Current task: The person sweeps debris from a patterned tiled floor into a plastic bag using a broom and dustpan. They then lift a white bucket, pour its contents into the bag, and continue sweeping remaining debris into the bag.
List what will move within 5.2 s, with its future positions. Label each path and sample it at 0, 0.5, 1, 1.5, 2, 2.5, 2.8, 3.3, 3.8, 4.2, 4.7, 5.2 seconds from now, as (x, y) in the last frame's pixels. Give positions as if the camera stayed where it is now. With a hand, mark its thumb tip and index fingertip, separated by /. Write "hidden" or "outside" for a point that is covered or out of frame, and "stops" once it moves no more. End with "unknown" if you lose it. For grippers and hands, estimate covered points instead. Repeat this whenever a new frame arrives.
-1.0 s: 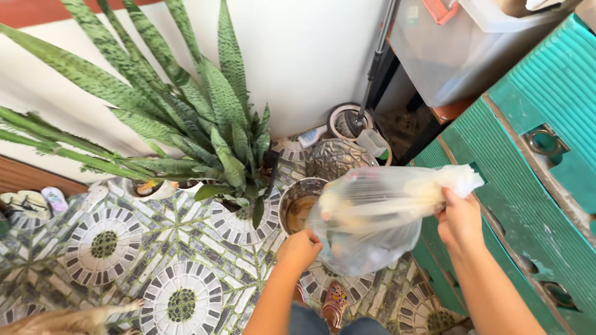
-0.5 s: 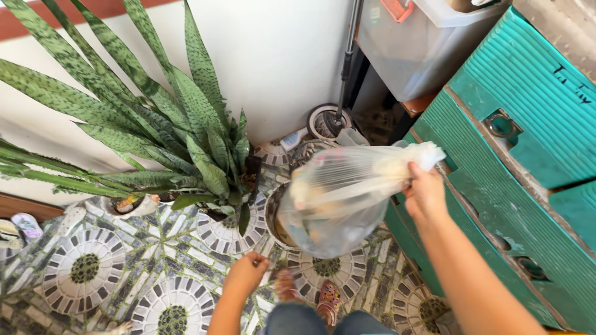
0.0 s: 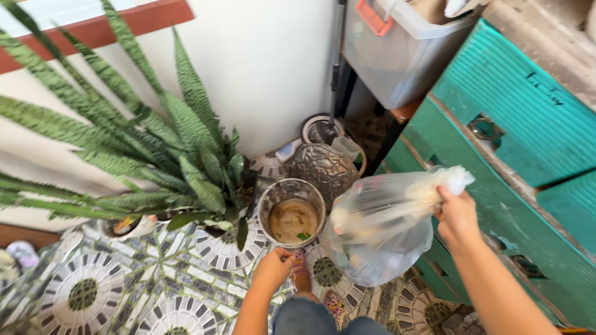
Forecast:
translucent plastic bag of trash: (384, 226) (377, 227) (354, 218) (371, 230) (364, 203) (358, 206) (357, 213) stops
dirty white bucket: (292, 213) (292, 213) (292, 213) (292, 213) (303, 107) (298, 118) (296, 125) (293, 133) (290, 135) (282, 156) stops
left hand: (291, 259)/(288, 258) (294, 231)/(289, 230) (301, 192)/(299, 191) (334, 143)/(337, 138) (333, 142)/(337, 141) (328, 143)/(331, 145) (325, 146)/(330, 147) (328, 145)/(332, 146) (325, 139)/(327, 133) (330, 152)/(330, 142) (331, 171)/(333, 161) (336, 172)/(338, 162)
right hand: (441, 187)/(441, 182) (429, 204)/(431, 200) (397, 223)/(401, 219) (408, 252)/(423, 247) (399, 222)/(407, 223) (382, 217)/(396, 221) (376, 213)/(395, 213) (355, 155)/(362, 143) (345, 131)/(347, 129) (342, 144)/(344, 137) (345, 161)/(344, 151) (354, 165)/(353, 156)

